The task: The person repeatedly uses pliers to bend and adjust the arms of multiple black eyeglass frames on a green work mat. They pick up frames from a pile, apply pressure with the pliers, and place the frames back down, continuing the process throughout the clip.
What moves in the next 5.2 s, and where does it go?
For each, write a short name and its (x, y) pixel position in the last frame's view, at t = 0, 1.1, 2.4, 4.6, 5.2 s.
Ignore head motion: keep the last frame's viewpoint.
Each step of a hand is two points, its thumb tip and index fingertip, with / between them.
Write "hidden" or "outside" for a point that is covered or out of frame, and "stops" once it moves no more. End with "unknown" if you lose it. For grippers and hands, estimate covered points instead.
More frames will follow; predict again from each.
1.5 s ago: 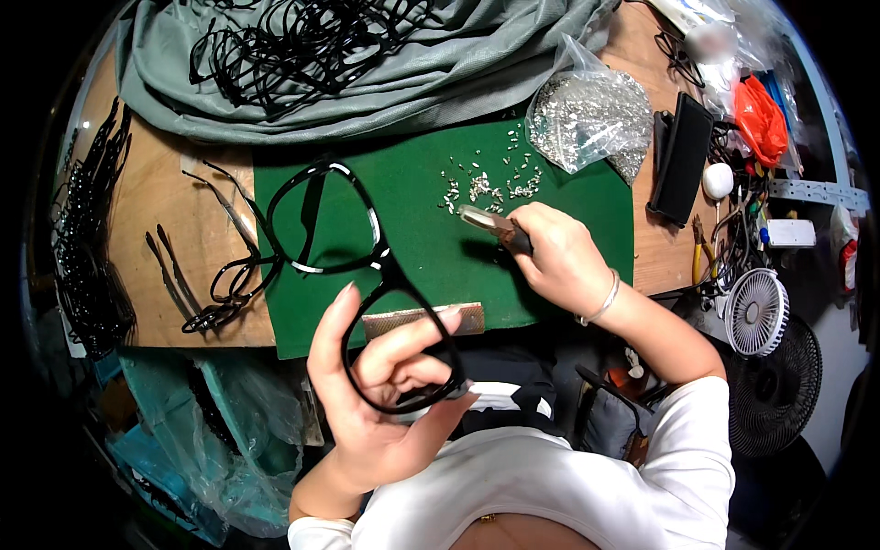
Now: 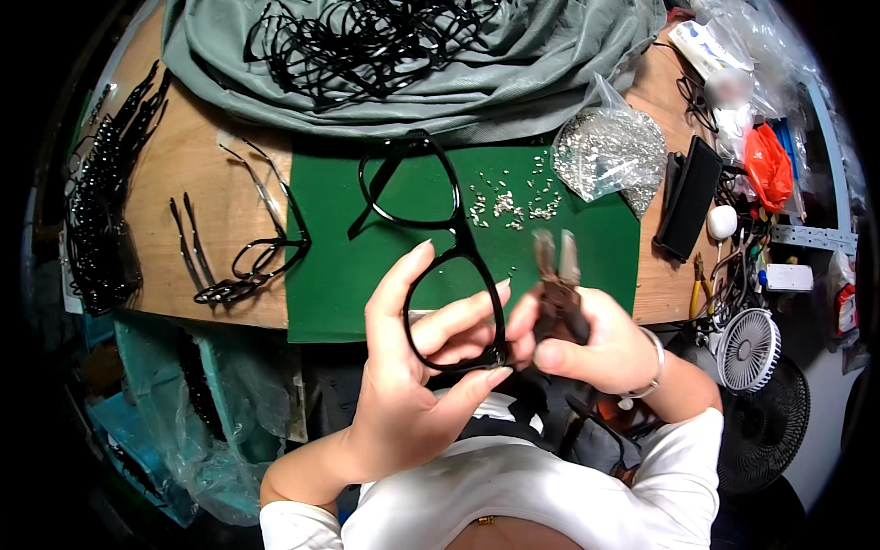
pliers with dark handles: (558, 298) (530, 305) (535, 256) (526, 271) (550, 287)
black eyeglass frame: (463, 236) (479, 257) (489, 302) (254, 236) (285, 232)
left hand: (499, 371)/(420, 248) (484, 386)/(430, 269) (491, 379)/(481, 310) (256, 247)/(244, 229) outside/(371, 5)
right hand: (531, 354)/(514, 337) (524, 325)/(529, 305) (498, 294)/(498, 293) (508, 294)/(515, 276) (533, 313)/(539, 295)

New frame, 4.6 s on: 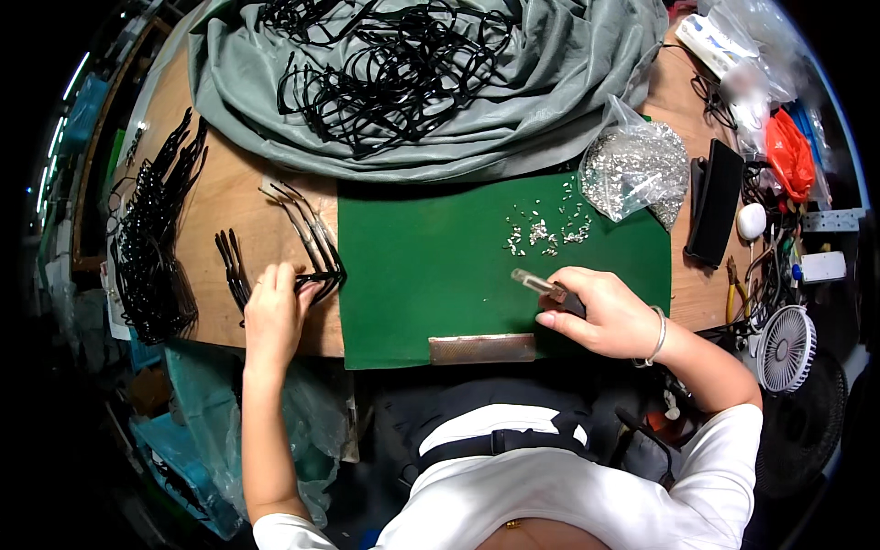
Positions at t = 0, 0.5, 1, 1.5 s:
pliers with dark handles: (561, 296) (584, 308) (551, 290) (549, 300)
black eyeglass frame: (311, 276) (341, 275) stops
black eyeglass frame: hidden hidden (431, 294) (457, 288)
left hand: (311, 283)/(298, 267) (403, 52)/(391, 57) (457, 389)/(386, 312) (506, 395)/(415, 288)
right hand: (545, 318)/(551, 300) (570, 334)/(576, 317) (563, 305)/(564, 292) (559, 312)/(566, 300)

